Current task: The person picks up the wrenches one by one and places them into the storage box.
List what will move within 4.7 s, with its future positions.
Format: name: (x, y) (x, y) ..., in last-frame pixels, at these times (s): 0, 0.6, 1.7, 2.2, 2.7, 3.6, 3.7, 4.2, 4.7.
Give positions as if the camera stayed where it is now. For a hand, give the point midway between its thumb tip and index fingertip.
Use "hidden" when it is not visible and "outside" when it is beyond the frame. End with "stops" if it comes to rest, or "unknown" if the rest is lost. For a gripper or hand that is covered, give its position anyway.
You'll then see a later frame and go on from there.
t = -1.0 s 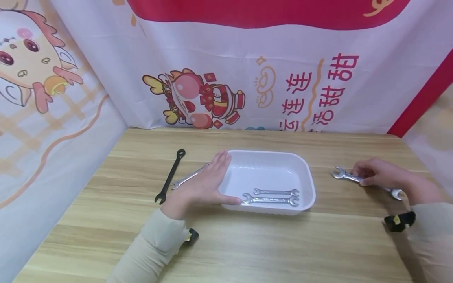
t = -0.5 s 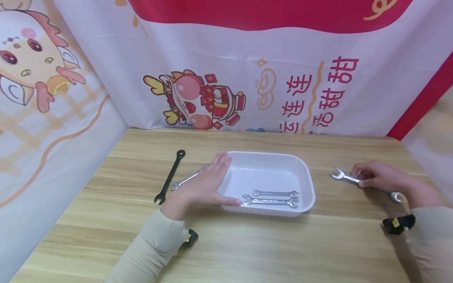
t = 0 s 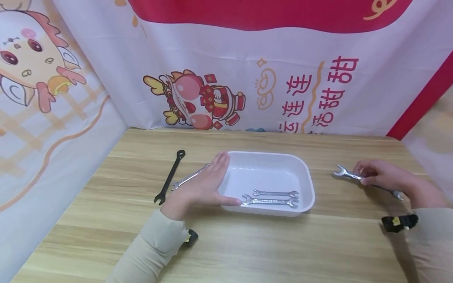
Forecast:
large silver open-end wrench: (369, 182) (365, 177) (352, 167) (343, 163) (329, 159) (313, 163) (309, 163) (295, 164) (280, 168)
right hand: (351, 179) (347, 173) (334, 163) (325, 161) (313, 160) (299, 162) (296, 162) (283, 164) (269, 168)

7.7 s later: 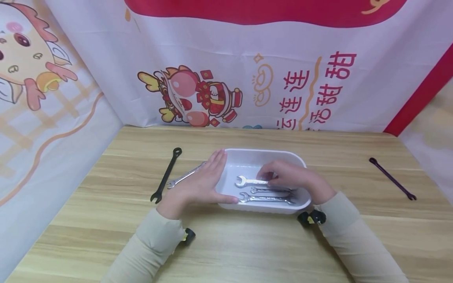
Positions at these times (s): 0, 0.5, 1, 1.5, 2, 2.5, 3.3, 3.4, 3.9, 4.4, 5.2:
right hand: (257, 182) (257, 179) (264, 173) (271, 165) (281, 159) (290, 153) (307, 147) (309, 146) (320, 144) (338, 148) (363, 154)

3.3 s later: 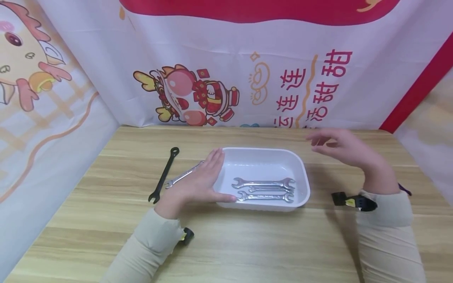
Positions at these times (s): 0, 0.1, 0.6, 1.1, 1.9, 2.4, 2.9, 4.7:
right hand: (304, 145) (307, 144) (317, 142) (335, 146) (359, 151) (370, 156) (372, 160) (374, 175)

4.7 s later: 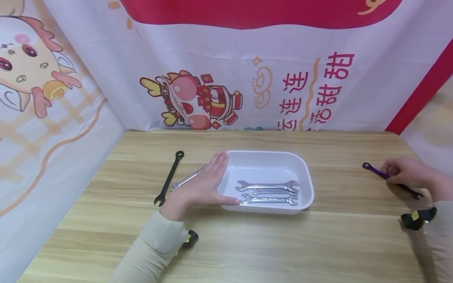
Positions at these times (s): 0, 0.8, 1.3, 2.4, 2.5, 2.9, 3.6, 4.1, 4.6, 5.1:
dark purple combination wrench: (393, 180) (391, 178) (392, 176) (376, 163) (373, 161) (357, 156) (315, 153) (298, 156) (283, 163) (274, 171)
right hand: (380, 177) (378, 176) (378, 174) (362, 161) (359, 160) (343, 155) (303, 155) (288, 157) (272, 164) (265, 173)

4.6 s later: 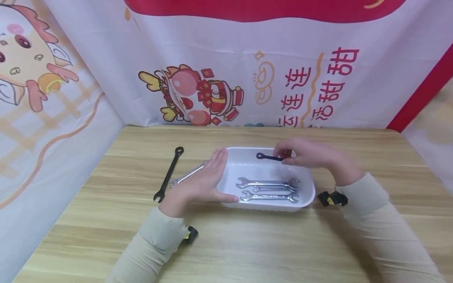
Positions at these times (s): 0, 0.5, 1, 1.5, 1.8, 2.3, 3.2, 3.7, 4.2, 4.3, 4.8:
dark purple combination wrench: (285, 160) (275, 169) (272, 176) stops
right hand: (274, 162) (266, 171) (263, 178) (263, 179) (263, 179) (262, 179) (261, 178) (267, 172) (287, 160) (288, 161) (288, 165)

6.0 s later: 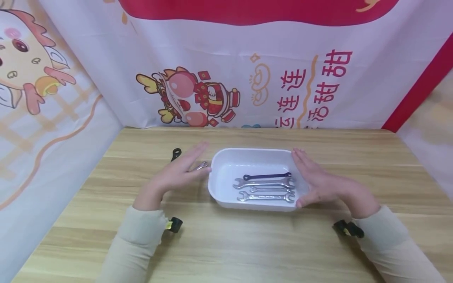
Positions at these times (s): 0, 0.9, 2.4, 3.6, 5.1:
small silver wrench: (188, 175) (188, 175) (189, 180) (185, 176) (194, 165)
left hand: (208, 156) (186, 171) (180, 184) (177, 179) (182, 170)

